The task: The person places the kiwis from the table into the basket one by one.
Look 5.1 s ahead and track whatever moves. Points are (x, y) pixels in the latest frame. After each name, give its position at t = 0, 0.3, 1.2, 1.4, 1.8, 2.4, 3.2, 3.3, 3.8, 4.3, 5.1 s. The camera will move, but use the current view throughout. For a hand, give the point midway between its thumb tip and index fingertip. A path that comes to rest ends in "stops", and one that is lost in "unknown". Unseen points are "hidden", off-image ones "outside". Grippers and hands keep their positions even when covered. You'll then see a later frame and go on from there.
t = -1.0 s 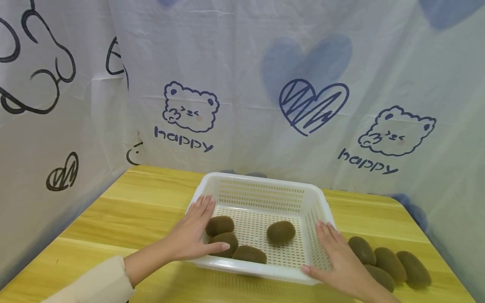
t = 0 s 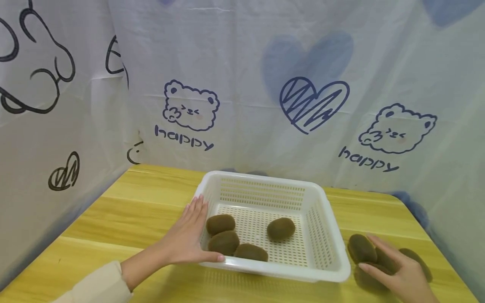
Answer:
brown kiwi: (371, 279) (371, 279) (370, 281) (369, 282) (370, 268) (365, 239) (317, 232) (313, 233) (293, 248) (292, 258) (292, 258)
right hand: (355, 243) (366, 253) (365, 271) (364, 271) (364, 258) (359, 231) (314, 224) (309, 226) (285, 242) (284, 241) (333, 215)

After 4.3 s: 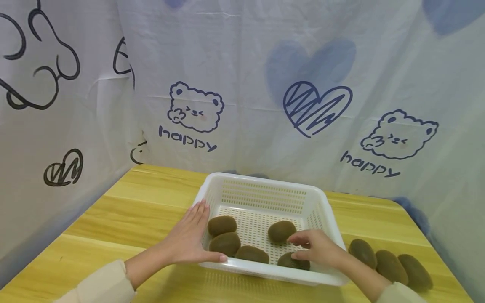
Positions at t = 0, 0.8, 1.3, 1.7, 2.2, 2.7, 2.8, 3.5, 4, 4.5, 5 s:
brown kiwi: (363, 253) (363, 253) (363, 253) (363, 252) (360, 250) (357, 249) (357, 248) (358, 231) (360, 221) (339, 219) (319, 228)
right hand: (285, 243) (334, 218) (351, 229) (356, 240) (350, 242) (349, 243) (349, 242) (353, 225) (355, 216) (335, 213) (314, 221)

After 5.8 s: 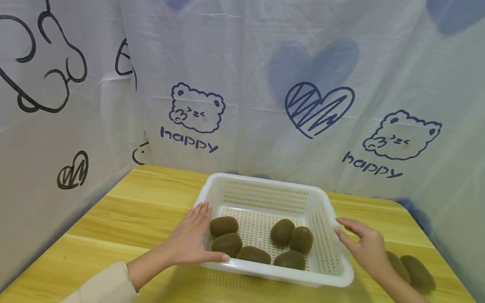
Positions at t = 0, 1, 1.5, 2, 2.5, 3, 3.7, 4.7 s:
brown kiwi: (397, 266) (397, 266) (392, 268) (388, 267) (380, 266) (377, 255) (364, 226) (325, 210)
right hand: (330, 221) (374, 244) (380, 252) (378, 253) (370, 254) (367, 242) (356, 216) (317, 203)

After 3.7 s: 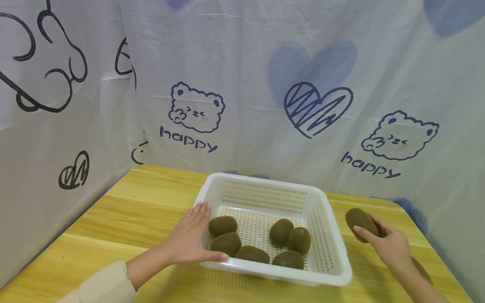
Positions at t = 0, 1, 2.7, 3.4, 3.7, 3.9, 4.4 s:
brown kiwi: (362, 225) (324, 210) (296, 221) stops
right hand: (354, 215) (316, 202) (343, 215) (365, 229) (383, 234) (390, 238) (402, 250)

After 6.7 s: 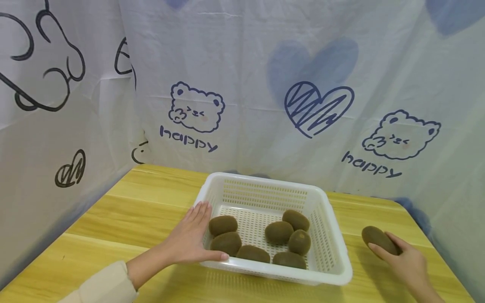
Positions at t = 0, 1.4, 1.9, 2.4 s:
brown kiwi: (380, 242) (333, 209) (298, 213) hidden
right hand: (371, 232) (325, 203) (291, 208) unknown

